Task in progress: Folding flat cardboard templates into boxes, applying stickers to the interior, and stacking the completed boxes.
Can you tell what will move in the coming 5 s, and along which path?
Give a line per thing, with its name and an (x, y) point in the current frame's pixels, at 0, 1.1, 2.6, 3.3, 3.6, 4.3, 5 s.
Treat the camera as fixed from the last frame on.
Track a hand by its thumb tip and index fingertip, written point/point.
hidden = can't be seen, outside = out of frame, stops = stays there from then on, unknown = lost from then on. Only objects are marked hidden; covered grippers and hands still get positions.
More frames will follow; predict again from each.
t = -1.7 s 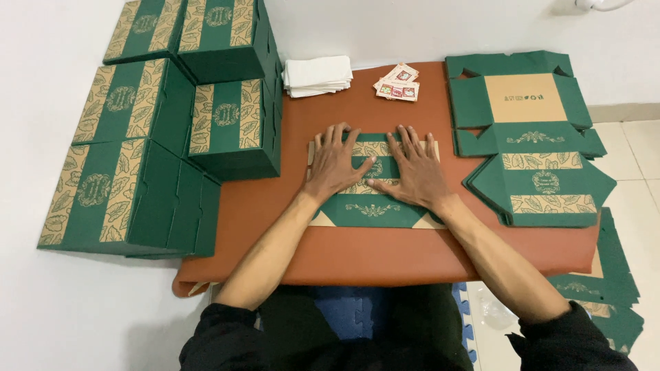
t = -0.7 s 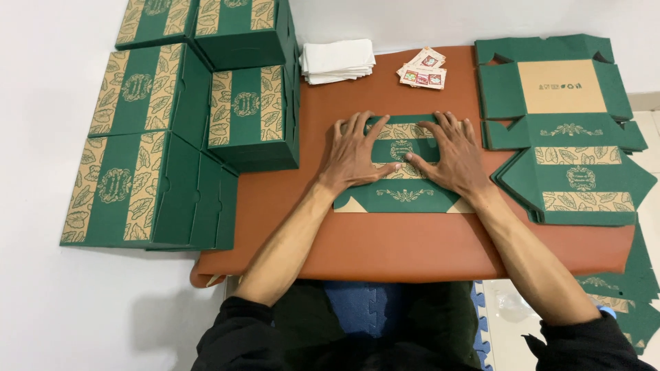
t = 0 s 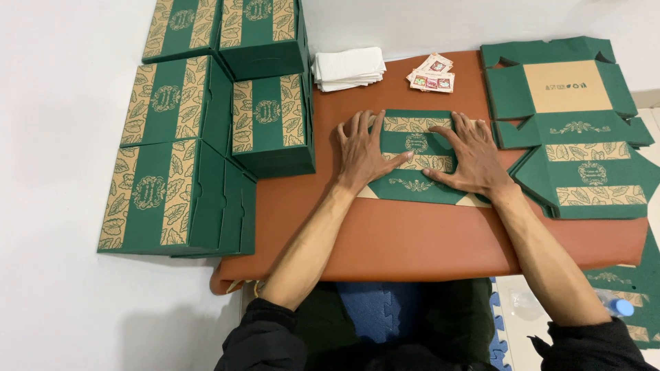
green and brown cardboard box template: (417, 158) (415, 152) (419, 160) (415, 163) (414, 163) (421, 189) (432, 213)
left hand: (412, 153)/(384, 113) (408, 172)/(395, 100) (366, 161)/(398, 165) (415, 166)/(410, 160) (415, 163)/(408, 159) (402, 203)/(417, 189) (408, 222)/(426, 211)
right hand: (423, 172)/(431, 127) (424, 163)/(437, 115) (475, 176)/(437, 170) (424, 170)/(420, 160) (424, 167)/(421, 156) (447, 152)/(439, 141) (436, 161)/(435, 154)

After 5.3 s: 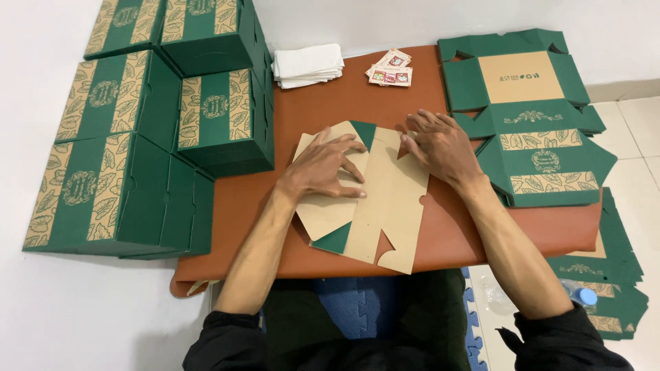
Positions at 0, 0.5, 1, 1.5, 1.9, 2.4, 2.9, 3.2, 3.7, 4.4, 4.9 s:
green and brown cardboard box template: (363, 196) (361, 180) (370, 183) (373, 174) (373, 169) stops
left hand: (360, 195)/(362, 185) (345, 176)/(377, 157) (362, 152)/(363, 141) (375, 162)/(378, 150) (380, 180)/(379, 161) (378, 181)/(378, 164) (377, 177)/(390, 153) (362, 151)/(367, 137) (328, 120)/(320, 142) (346, 136)/(347, 137) (362, 208)/(363, 165)
right hand: (399, 139)/(414, 147) (395, 149)/(413, 160) (396, 148)/(399, 134) (408, 126)/(414, 108) (429, 165)/(428, 156) (435, 162)/(426, 146) (432, 136)/(425, 125) (386, 173)/(381, 141) (364, 165)/(391, 171) (371, 168)/(398, 174) (370, 172)/(393, 175)

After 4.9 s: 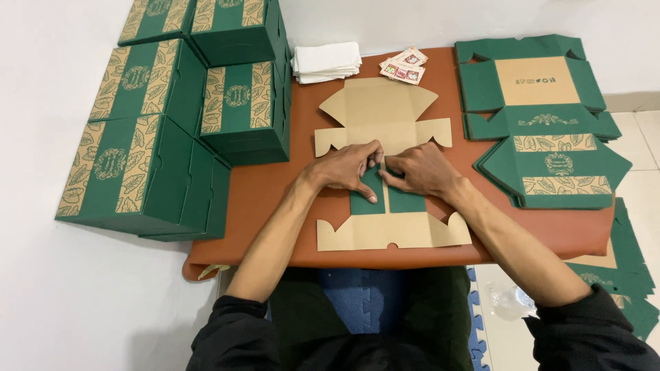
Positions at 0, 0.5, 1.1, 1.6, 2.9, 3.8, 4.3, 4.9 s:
green and brown cardboard box template: (385, 165) (383, 178) (382, 180) (381, 181) (402, 173) (392, 168) (391, 169) (388, 180)
left hand: (375, 204)/(377, 162) (370, 214)/(392, 161) (382, 201)/(390, 179) (377, 172)/(355, 173) (354, 174)/(334, 174) (376, 221)/(377, 209) (373, 224)/(359, 198) (363, 236)/(365, 230)
right hand: (383, 170)/(406, 174) (413, 127)/(423, 122) (414, 124)/(416, 118) (416, 131)/(416, 122) (419, 242)/(423, 213) (415, 216)/(418, 193) (395, 224)/(395, 185) (440, 164)/(448, 143)

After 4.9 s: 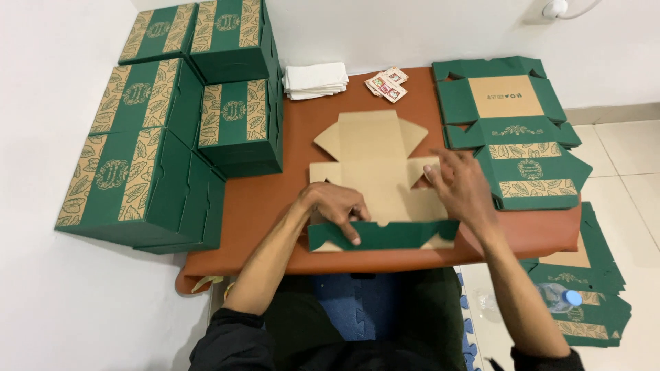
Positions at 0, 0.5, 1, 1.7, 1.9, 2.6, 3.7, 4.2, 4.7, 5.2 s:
green and brown cardboard box template: (377, 185) (381, 192) (425, 178) (417, 180) (417, 180) (424, 163) (430, 171) (429, 174) (427, 173) (425, 170)
left hand: (355, 240)/(357, 235) (359, 253)/(361, 251) (375, 218)/(365, 215) (359, 207)/(373, 194) (357, 200)/(368, 193) (359, 199)/(361, 180) (371, 193)/(373, 175) (363, 188)/(377, 180) (375, 206)/(378, 190) (377, 194)/(371, 189)
right hand: (425, 170)/(431, 151) (418, 163)/(412, 151) (469, 181)/(467, 153) (466, 226)/(461, 193) (422, 256)/(411, 222) (407, 175)/(418, 186) (395, 186)/(398, 195) (394, 190)/(388, 186) (387, 200)/(385, 194) (465, 217)/(435, 195)

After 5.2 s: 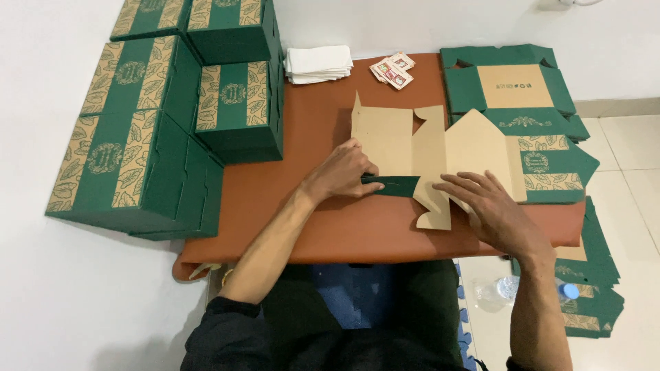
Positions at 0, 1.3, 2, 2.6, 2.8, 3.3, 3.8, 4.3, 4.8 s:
green and brown cardboard box template: (428, 161) (411, 153) (410, 152) (399, 160) (383, 167) (378, 166) (386, 166) (373, 148) (352, 131)
left hand: (377, 186)/(371, 180) (379, 188)/(372, 185) (374, 187)/(372, 183) (357, 140)/(352, 152) (354, 138)/(351, 148) (370, 197)/(375, 186) (376, 230)/(382, 185) (369, 175)/(367, 175) (356, 159)/(367, 137)
right hand: (467, 210)/(437, 187) (407, 183)/(412, 178) (393, 176)/(393, 180) (403, 191)/(407, 191) (417, 176)/(421, 174) (413, 140)/(411, 131) (447, 220)/(427, 212) (432, 195)/(428, 189) (385, 148)/(392, 142)

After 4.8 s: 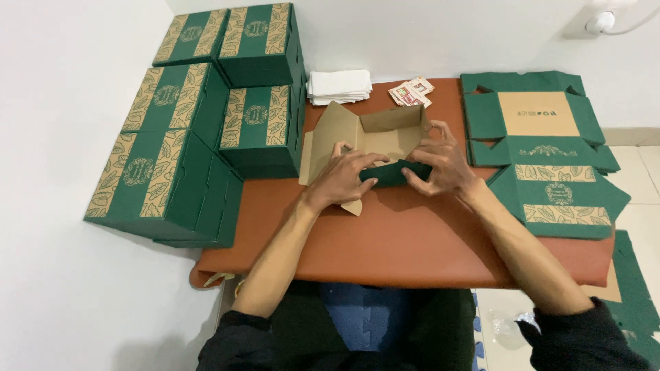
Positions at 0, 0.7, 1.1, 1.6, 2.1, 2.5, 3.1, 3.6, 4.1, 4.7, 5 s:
green and brown cardboard box template: (371, 151) (375, 152) (373, 150) (373, 149) (374, 147) (374, 147) (372, 146) (378, 157) (385, 178) stops
left hand: (373, 179)/(386, 159) (373, 182)/(385, 150) (377, 175)/(386, 149) (345, 182)/(375, 184) (377, 173)/(361, 173) (377, 174)/(379, 157) (382, 175)/(375, 171) (384, 189)/(386, 188) (348, 185)/(356, 205) (391, 105)/(404, 101) (410, 110)/(413, 104)
right hand: (402, 170)/(410, 165) (411, 170)/(418, 166) (406, 173)/(415, 165) (409, 173)/(417, 165) (405, 178)/(415, 167) (405, 177)/(414, 165) (399, 178)/(397, 162) (413, 174)/(404, 155) (444, 152)/(427, 138) (436, 141)/(429, 126) (443, 139)/(430, 131)

